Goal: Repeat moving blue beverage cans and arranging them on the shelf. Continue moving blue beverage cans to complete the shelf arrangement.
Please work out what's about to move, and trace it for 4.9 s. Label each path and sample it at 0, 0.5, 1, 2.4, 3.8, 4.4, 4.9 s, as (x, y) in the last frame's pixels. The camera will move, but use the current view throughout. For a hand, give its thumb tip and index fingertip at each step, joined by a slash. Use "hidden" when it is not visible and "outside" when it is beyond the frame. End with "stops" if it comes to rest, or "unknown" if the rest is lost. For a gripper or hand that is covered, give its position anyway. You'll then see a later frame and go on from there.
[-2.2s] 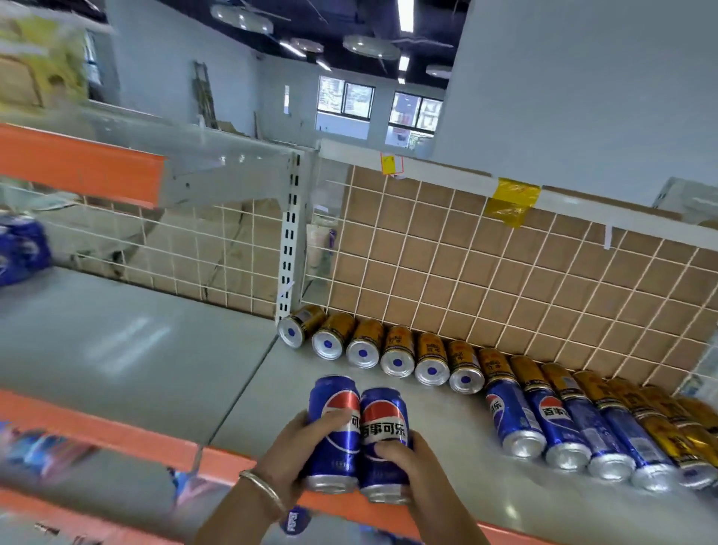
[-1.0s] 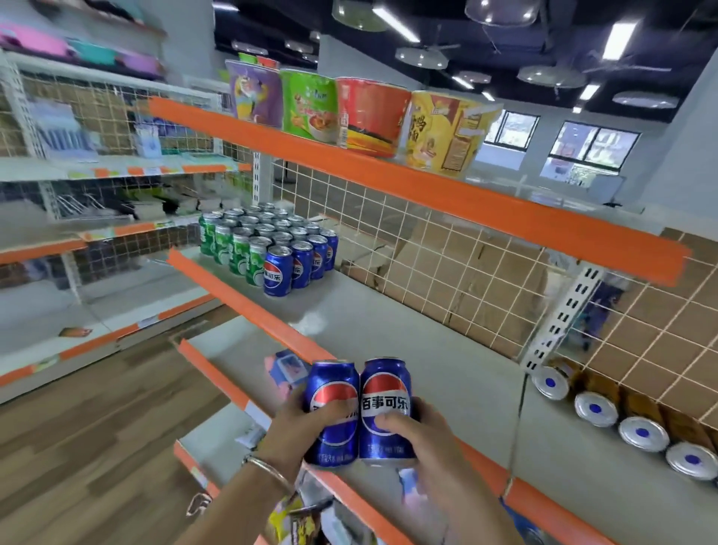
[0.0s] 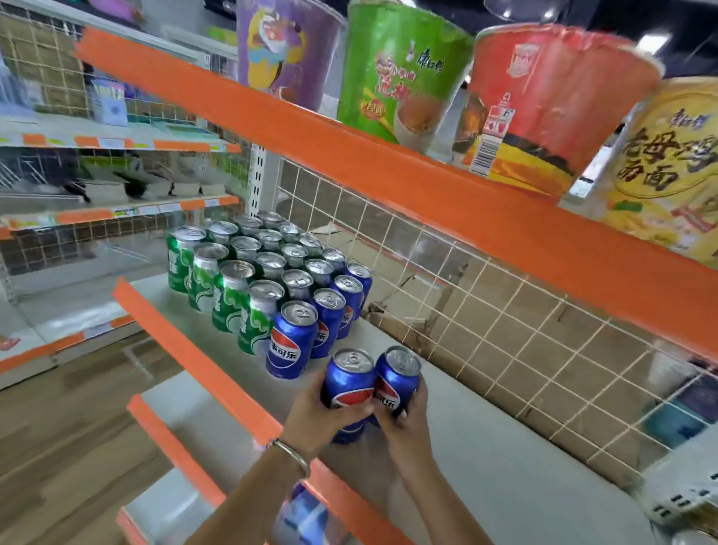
blue Pepsi can: (349, 393) (343, 392) (344, 389) (368, 321) hidden hidden hidden
blue Pepsi can: (396, 382) (386, 325) (383, 309) (384, 303) stops
left hand: (374, 421)/(356, 376) (367, 440)/(351, 376) (367, 437)/(356, 373) (340, 424)/(340, 371) outside unknown
right hand: (368, 406)/(398, 370) (372, 341)/(386, 333) (368, 332)/(376, 326) (344, 350)/(384, 334) outside outside outside

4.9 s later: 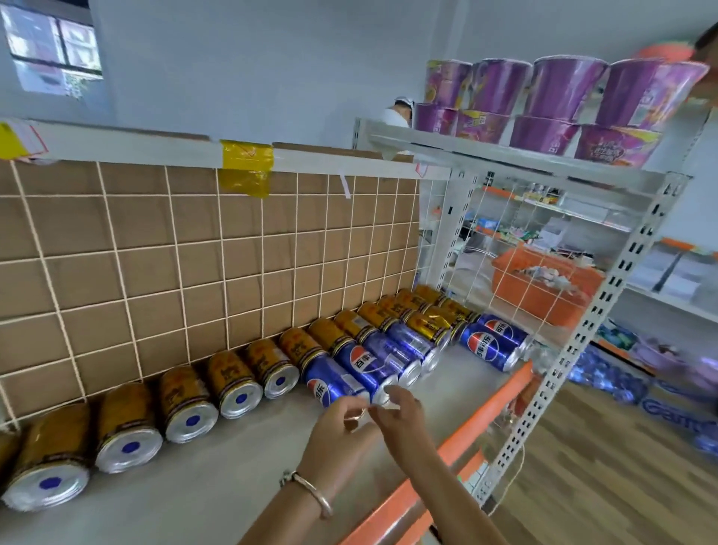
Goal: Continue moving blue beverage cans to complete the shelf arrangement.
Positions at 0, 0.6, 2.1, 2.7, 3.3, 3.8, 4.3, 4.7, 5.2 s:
blue Pepsi can: (333, 384) (332, 392) outside hidden hidden hidden hidden hidden hidden
blue Pepsi can: (367, 372) (364, 377) outside hidden hidden hidden hidden hidden hidden
left hand: (378, 423)/(378, 403) (348, 373)/(329, 384) outside unknown
right hand: (370, 411)/(380, 391) (356, 386)/(376, 359) outside unknown

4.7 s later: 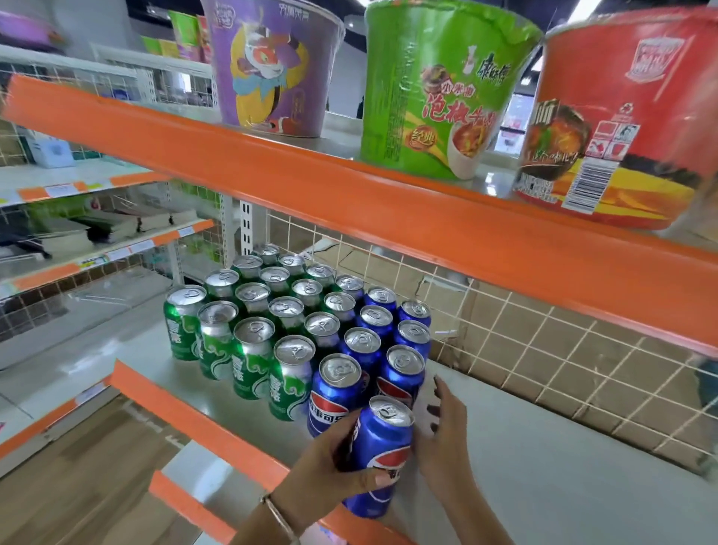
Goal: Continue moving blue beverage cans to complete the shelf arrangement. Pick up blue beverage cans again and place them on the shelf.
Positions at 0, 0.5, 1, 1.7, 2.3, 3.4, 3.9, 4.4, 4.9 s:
blue Pepsi can: (378, 455) (381, 438) (381, 418) (380, 424) stops
left hand: (395, 471)/(382, 409) (395, 456)/(381, 401) (356, 468)/(362, 449) outside/(584, 480) outside outside outside outside outside
right hand: (396, 410)/(415, 382) (370, 490)/(383, 431) (343, 449)/(394, 414) outside/(687, 530) outside outside outside outside outside

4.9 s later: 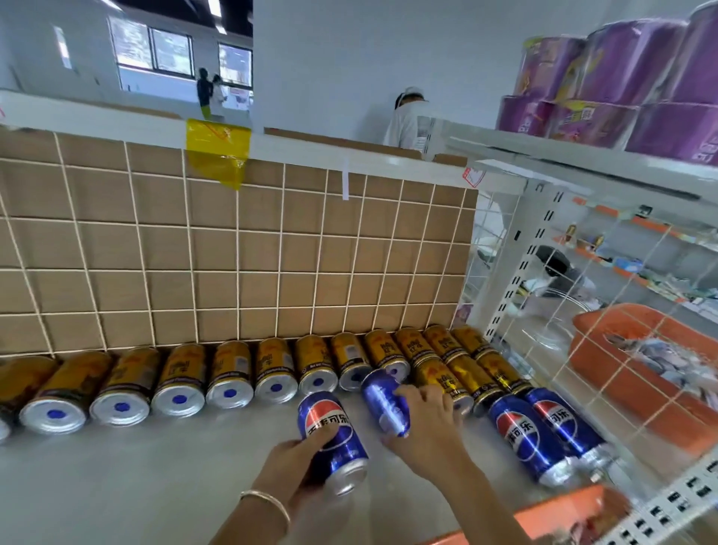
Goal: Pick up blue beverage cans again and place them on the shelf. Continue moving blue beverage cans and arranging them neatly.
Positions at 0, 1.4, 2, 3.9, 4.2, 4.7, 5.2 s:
blue Pepsi can: (332, 442) hidden hidden hidden hidden outside outside
blue Pepsi can: (387, 405) outside hidden outside stops
left hand: (345, 428)/(336, 449) outside unknown
right hand: (379, 428)/(397, 386) outside unknown

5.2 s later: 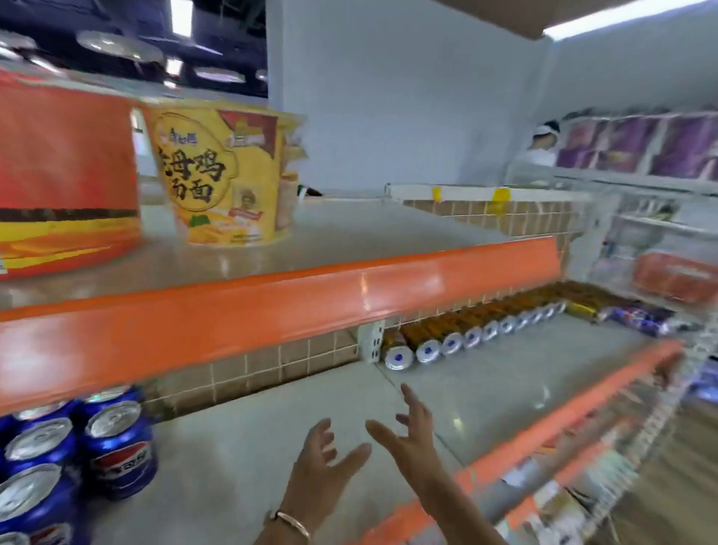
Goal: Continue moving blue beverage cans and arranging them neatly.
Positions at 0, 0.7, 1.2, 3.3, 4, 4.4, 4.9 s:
blue Pepsi can: (639, 321) (639, 321) (639, 321) (639, 325) (600, 327) (587, 385) (556, 539)
blue Pepsi can: (653, 314) (653, 314) (653, 314) (643, 310) (611, 314) (602, 353) (526, 467)
left hand: (370, 445)/(333, 415) (691, 455)/(630, 422) outside/(640, 359) (641, 324)/(638, 328) (611, 320)/(585, 325) (602, 374)/(562, 378) (566, 499)/(508, 511)
right hand: (364, 422)/(398, 382) (657, 425)/(685, 397) (677, 371)/(708, 357) (640, 319)/(649, 312) (625, 321)/(595, 310) (611, 355)/(612, 365) (589, 483)/(523, 493)

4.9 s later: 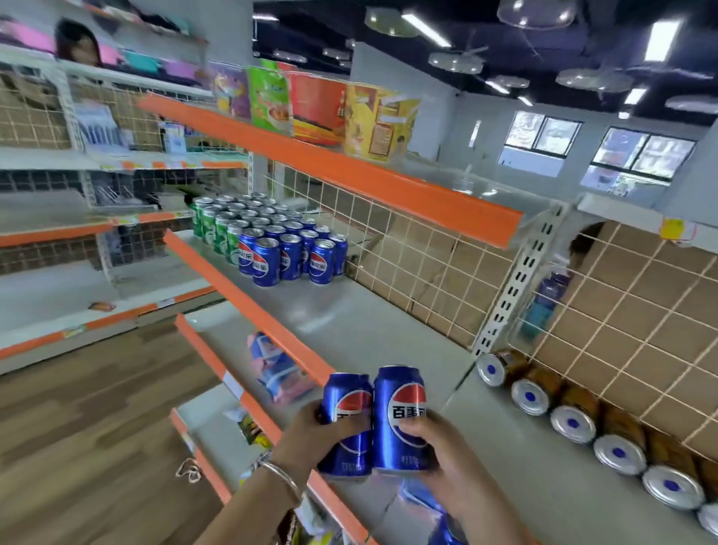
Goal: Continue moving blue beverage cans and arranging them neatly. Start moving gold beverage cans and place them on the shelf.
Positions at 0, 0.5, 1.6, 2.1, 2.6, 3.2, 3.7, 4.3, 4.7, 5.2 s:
blue Pepsi can: (346, 426) (276, 314) (270, 267) (291, 290) (307, 308) hidden hidden hidden hidden hidden
blue Pepsi can: (401, 419) (323, 316) (322, 273) (322, 273) (322, 273) hidden hidden hidden hidden hidden
left hand: (377, 430)/(362, 412) (298, 328)/(290, 319) (281, 294)/(288, 274) unknown
right hand: (396, 443)/(379, 420) (311, 322)/(309, 314) (300, 275)/(328, 263) unknown

